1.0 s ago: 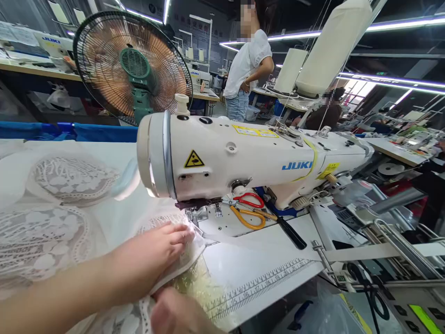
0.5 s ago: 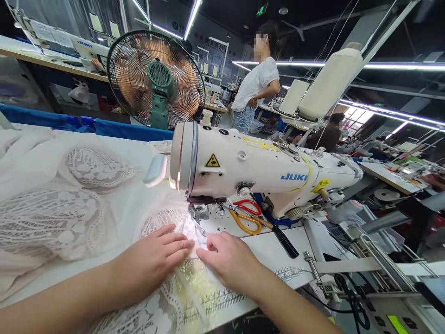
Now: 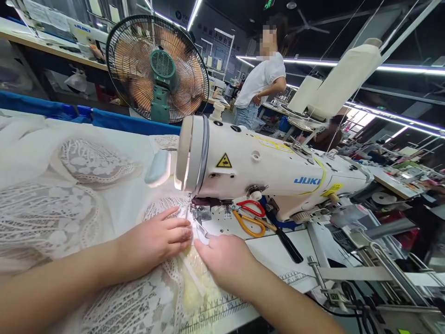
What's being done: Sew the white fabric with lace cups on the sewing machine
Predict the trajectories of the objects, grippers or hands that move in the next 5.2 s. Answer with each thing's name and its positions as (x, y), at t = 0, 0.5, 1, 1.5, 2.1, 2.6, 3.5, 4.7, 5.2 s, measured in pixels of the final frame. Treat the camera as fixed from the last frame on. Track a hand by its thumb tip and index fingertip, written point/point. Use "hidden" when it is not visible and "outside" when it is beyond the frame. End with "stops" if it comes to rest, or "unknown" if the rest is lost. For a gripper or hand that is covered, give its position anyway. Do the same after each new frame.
white fabric with lace cups: (163, 274) (154, 256) (150, 248) (144, 270) (162, 269) (166, 261) (179, 247) (176, 226) (176, 224)
left hand: (182, 244)/(194, 249) (177, 225)/(189, 230) (173, 209)/(185, 213) (184, 242)/(176, 250) (169, 227)/(172, 231) (184, 213)/(178, 222) (181, 254)/(185, 231) (168, 223)/(169, 201) (174, 208)/(168, 203)
right hand: (212, 265)/(196, 244) (207, 267)/(192, 225) (208, 264)/(193, 225) (193, 256)/(193, 245) (187, 268)/(187, 275) (189, 262)/(188, 264) (189, 254)/(191, 243) (201, 265)/(191, 228) (215, 271)/(195, 228)

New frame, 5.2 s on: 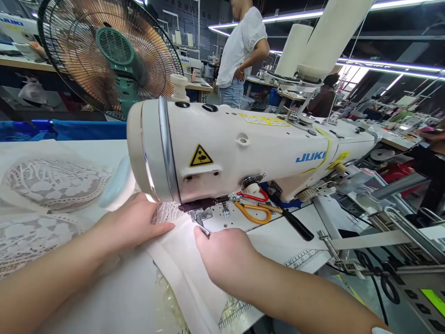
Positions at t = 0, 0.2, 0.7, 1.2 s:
right hand: (225, 271)/(197, 230) (222, 278)/(199, 234) (241, 280)/(223, 280) (229, 276)/(207, 272)

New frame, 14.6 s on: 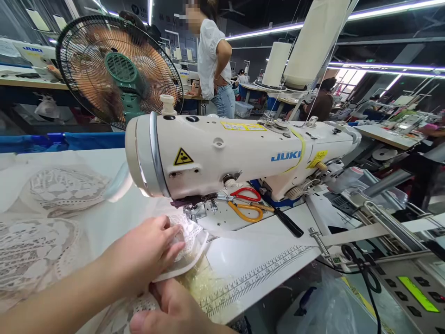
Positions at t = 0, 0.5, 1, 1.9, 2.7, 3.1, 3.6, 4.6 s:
white fabric with lace cups: (149, 289) (143, 328) outside (143, 283) (137, 264) (141, 275) (148, 264) (163, 267)
left hand: (174, 238)/(173, 241) (163, 269)/(184, 267) (177, 281)/(195, 259) (173, 243)/(188, 244) (169, 219)/(181, 219) (159, 242)/(163, 246) (159, 221)/(157, 228) (154, 241)/(178, 219)
right hand: (105, 322)/(112, 292) (205, 248)/(186, 231) (201, 256)/(203, 262) (199, 240)/(198, 241) (203, 240)/(200, 240) (198, 264)/(200, 271) (170, 269)/(170, 273) (189, 256)/(188, 237)

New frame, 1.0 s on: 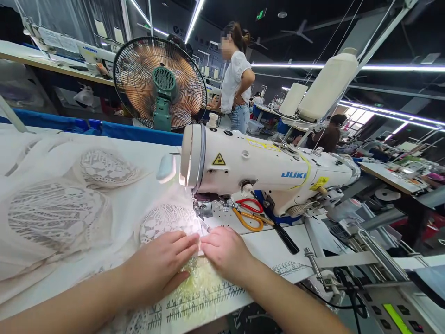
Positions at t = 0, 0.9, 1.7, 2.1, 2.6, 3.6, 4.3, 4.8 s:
white fabric with lace cups: (149, 306) (153, 261) (150, 244) (153, 252) (160, 245) (170, 252) (174, 243) (179, 237)
left hand: (182, 266)/(200, 250) (184, 231)/(196, 236) (182, 211)/(191, 214) (170, 229)/(173, 233) (175, 210)/(171, 216) (167, 227)/(187, 214) (173, 216)/(186, 212) (176, 249)/(176, 213)
right hand: (204, 250)/(205, 255) (204, 235)/(203, 236) (208, 236)/(206, 235) (204, 254)/(205, 261) (177, 254)/(176, 259) (195, 247)/(194, 231) (200, 242)/(196, 233) (206, 263)/(196, 256)

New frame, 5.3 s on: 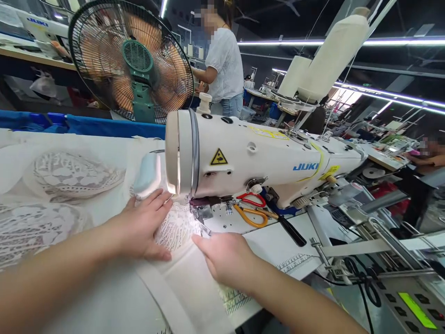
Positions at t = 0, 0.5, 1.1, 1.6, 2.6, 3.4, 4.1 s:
white fabric with lace cups: (177, 237) (172, 233) (175, 233) (178, 231) (183, 236) (188, 231) (176, 222)
left hand: (165, 246)/(170, 203) (163, 265)/(174, 251) (173, 272)/(176, 243) (176, 261)/(176, 235) (187, 251)/(181, 226) (196, 247)/(185, 222) (198, 271)/(201, 235)
right hand: (208, 258)/(192, 238) (208, 265)/(191, 228) (208, 265)/(192, 225) (207, 269)/(189, 238) (187, 296)/(188, 261) (196, 292)/(199, 261) (215, 286)/(213, 264)

